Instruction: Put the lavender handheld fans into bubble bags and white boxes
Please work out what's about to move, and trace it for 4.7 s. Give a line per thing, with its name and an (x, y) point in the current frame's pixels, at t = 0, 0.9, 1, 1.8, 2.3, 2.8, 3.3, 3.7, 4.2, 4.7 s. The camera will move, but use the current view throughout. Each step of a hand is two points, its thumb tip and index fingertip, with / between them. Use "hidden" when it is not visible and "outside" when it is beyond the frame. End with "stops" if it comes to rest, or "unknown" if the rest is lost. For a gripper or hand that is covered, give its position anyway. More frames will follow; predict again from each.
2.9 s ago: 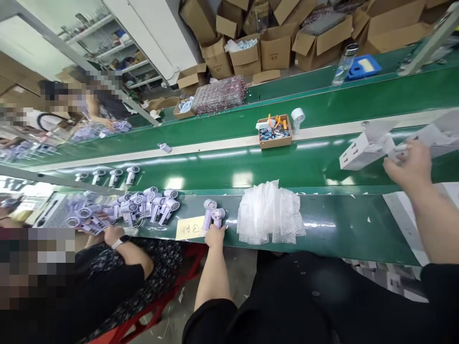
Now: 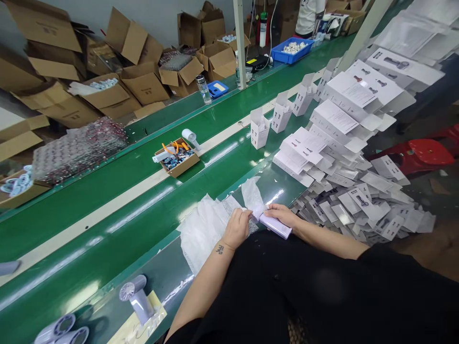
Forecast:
lavender handheld fan: (273, 224) (277, 219) (278, 216) (272, 197) (251, 193) (236, 189) (237, 195) (253, 188) (248, 141) hidden
clear bubble bag: (252, 196) (259, 202) (268, 206) (274, 197) (253, 191) (236, 188) (237, 194) (253, 188) (248, 141) hidden
white fan box: hidden hidden hidden (295, 154) (297, 156) (251, 192) (246, 198) (250, 191) (253, 144) (260, 133)
left hand: (248, 218)/(252, 213) (269, 211)/(267, 216) (266, 210)/(263, 214) (269, 196)/(271, 197) (249, 199)/(241, 196) (228, 197)/(218, 195) (236, 203)/(229, 200) (266, 208)/(260, 193) (161, 275)/(168, 273) (146, 294)/(153, 299)
right hand: (265, 213)/(264, 210) (274, 208)/(276, 210) (279, 211)/(282, 211) (300, 171)/(300, 173) (317, 153)/(318, 153) (253, 185)/(251, 186) (250, 188)/(250, 194) (253, 175)/(251, 177) (242, 130)/(244, 133) unknown

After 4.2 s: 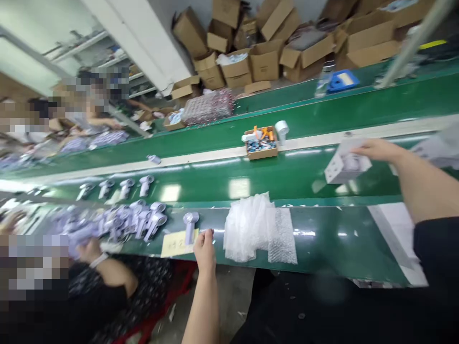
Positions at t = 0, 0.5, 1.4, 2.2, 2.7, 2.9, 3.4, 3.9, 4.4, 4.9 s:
lavender handheld fan: (190, 226) (189, 226) (336, 273) (331, 268) (323, 274) (337, 293) (384, 271) (347, 252) (305, 232) (307, 219)
clear bubble bag: (283, 236) (283, 236) (288, 226) (298, 217) (308, 247) (327, 259) (368, 260) (342, 249) (302, 230) (301, 213)
white fan box: (346, 163) (371, 155) stops
white fan box: hidden hidden hidden hidden hidden hidden hidden (429, 229) (398, 225) (323, 224)
left hand: (209, 230)/(213, 231) (196, 230)/(197, 236) (287, 245)/(289, 249) (308, 252)/(313, 252) (258, 239)/(264, 247) (315, 266)/(316, 269) (345, 253)/(349, 227) (342, 254)/(340, 239) (302, 230)/(294, 219) (292, 212)/(285, 202)

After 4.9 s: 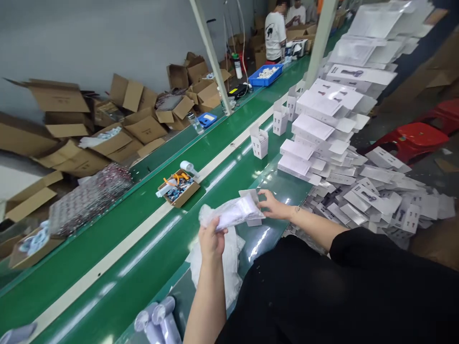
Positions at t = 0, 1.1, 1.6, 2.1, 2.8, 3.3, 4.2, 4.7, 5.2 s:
lavender handheld fan: (234, 212) (247, 202) hidden hidden hidden hidden hidden hidden hidden
lavender handheld fan: (167, 320) (167, 320) (162, 322) (170, 311) (250, 244) (259, 246) (276, 243) (284, 238) (274, 224)
clear bubble bag: (231, 212) (247, 202) hidden hidden hidden hidden hidden hidden hidden
clear bubble bag: hidden hidden hidden hidden (227, 241) (226, 232) (253, 228) (261, 218) (262, 218)
white fan box: (251, 206) (251, 208) (254, 170) (256, 142) stops
left hand: (219, 217)/(215, 215) (259, 215)/(252, 204) (168, 328)/(166, 339) (177, 308)/(184, 316) (235, 268)/(238, 262) (247, 246)/(247, 245) (260, 239)/(259, 240) (268, 230)/(270, 231) (272, 228)/(271, 230)
right hand: (258, 217)/(256, 210) (256, 208)/(247, 197) unknown

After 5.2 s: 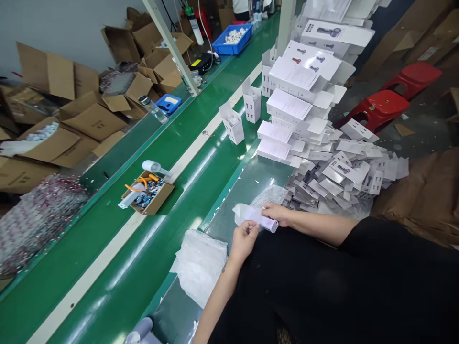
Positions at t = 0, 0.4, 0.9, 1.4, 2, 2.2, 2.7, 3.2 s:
lavender handheld fan: (258, 219) (239, 208) (233, 220) (220, 192) (219, 194) (224, 192) (218, 165) (216, 144)
lavender handheld fan: (143, 333) (143, 333) (143, 333) (143, 333) (143, 333) (143, 333) (143, 333) outside
clear bubble bag: (246, 214) (236, 209) (230, 218) (218, 193) (218, 195) (224, 192) (218, 165) (216, 144)
white fan box: hidden (271, 148) (272, 152) (253, 170) (225, 196) (227, 191) (218, 165) (222, 136)
left hand: (256, 225)/(256, 226) (246, 221)/(228, 203) (218, 214)/(215, 216) (199, 200)/(196, 203) (220, 197)/(213, 193) (233, 194)/(220, 186) (208, 224)/(205, 220) (152, 343)/outside
right hand: (258, 215)/(263, 212) (248, 213)/(249, 213) (278, 161)/(284, 160) unknown

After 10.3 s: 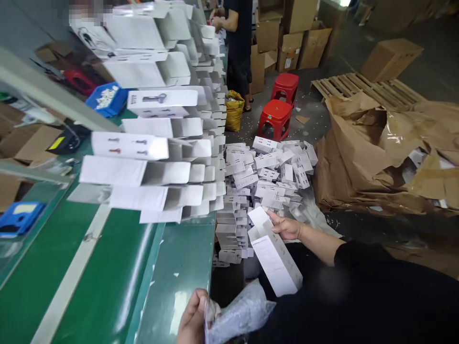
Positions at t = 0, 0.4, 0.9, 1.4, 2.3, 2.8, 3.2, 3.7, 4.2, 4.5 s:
lavender handheld fan: (240, 316) outside outside outside outside hidden hidden hidden hidden hidden
clear bubble bag: (240, 314) outside outside outside outside hidden hidden hidden hidden hidden
white fan box: (275, 256) outside outside outside outside outside outside stops
right hand: (275, 232)/(261, 213) outside/(199, 305) outside outside outside (77, 292)/(54, 287) (70, 278)/(70, 263) outside outside outside

